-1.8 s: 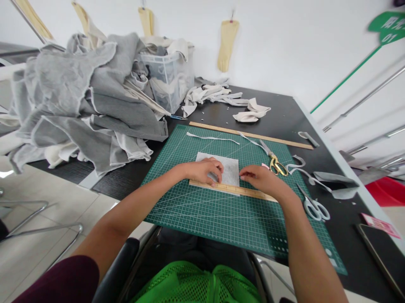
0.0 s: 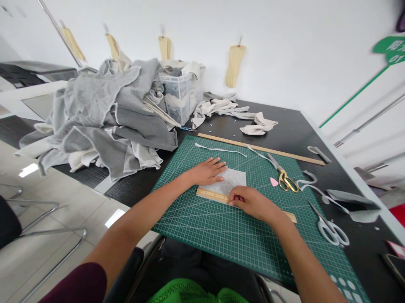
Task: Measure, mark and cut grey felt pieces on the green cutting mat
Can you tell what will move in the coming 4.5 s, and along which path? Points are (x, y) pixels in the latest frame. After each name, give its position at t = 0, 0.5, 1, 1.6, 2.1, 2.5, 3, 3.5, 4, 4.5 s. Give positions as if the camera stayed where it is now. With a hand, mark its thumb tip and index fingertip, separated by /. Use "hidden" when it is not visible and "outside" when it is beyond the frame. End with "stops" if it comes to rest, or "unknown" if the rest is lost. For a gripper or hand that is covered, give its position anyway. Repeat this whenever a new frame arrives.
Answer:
left hand: (223, 180)/(228, 168) (213, 156)/(213, 148) (223, 202)/(235, 185) (222, 203)/(232, 196) unknown
right hand: (232, 203)/(232, 205) (232, 203)/(232, 205) (232, 203)/(232, 204) (246, 203)/(243, 203) (247, 205)/(243, 204) (246, 205)/(242, 204) (246, 204)/(241, 203) stops

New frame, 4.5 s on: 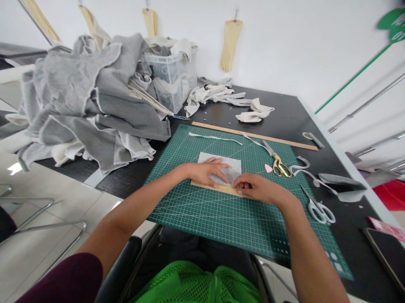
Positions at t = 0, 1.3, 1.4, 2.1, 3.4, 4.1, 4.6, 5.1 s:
left hand: (216, 189)/(228, 184) (215, 163)/(216, 155) (215, 163)/(216, 155) (216, 159)/(217, 146) (228, 196)/(237, 170) (229, 191)/(236, 170) (221, 180)/(232, 167) (223, 184)/(233, 171)

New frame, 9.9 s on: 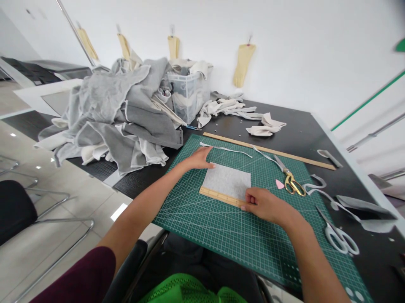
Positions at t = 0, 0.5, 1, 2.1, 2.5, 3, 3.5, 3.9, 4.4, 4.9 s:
left hand: (214, 168)/(214, 148) (227, 171)/(227, 153) unknown
right hand: (243, 206)/(250, 207) (244, 207)/(250, 207) (244, 207)/(251, 206) (254, 206)/(256, 207) (253, 207)/(257, 209) (253, 208)/(257, 209) stops

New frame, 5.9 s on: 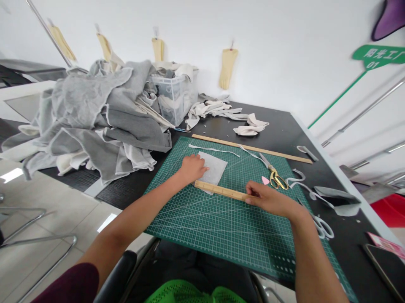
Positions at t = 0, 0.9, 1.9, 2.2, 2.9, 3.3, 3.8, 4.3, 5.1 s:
short wooden ruler: (243, 197) (237, 189) (239, 205) (242, 208) (240, 206) stops
grey felt rectangle: (209, 171) (222, 188) (223, 189) (223, 189) (217, 186) stops
left hand: (210, 168)/(201, 166) (228, 200)/(228, 189) (221, 201)/(224, 198) (225, 205)/(228, 201) (213, 191)/(214, 181) (212, 192)/(210, 180) stops
right hand: (246, 200)/(252, 199) (235, 191)/(234, 189) (240, 190)/(235, 183) (240, 188)/(230, 181) (224, 204)/(226, 199) (225, 205)/(226, 203) (223, 205)/(224, 203) stops

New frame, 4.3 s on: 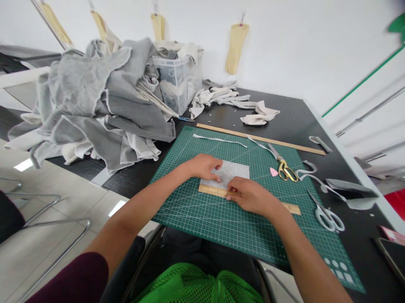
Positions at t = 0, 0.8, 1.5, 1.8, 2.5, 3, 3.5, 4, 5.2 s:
left hand: (220, 182)/(217, 169) (219, 182)/(215, 170) (212, 157)/(204, 154) (211, 162)/(204, 155) (209, 162)/(206, 155) (210, 161)/(206, 155) (221, 192)/(224, 190) stops
right hand: (229, 197)/(230, 195) (228, 195)/(229, 194) (227, 197)/(229, 196) (227, 196)/(228, 195) (226, 195)/(227, 195) (227, 196)/(228, 194) (228, 196)/(228, 194) (239, 197)/(240, 198) (248, 198)/(247, 198)

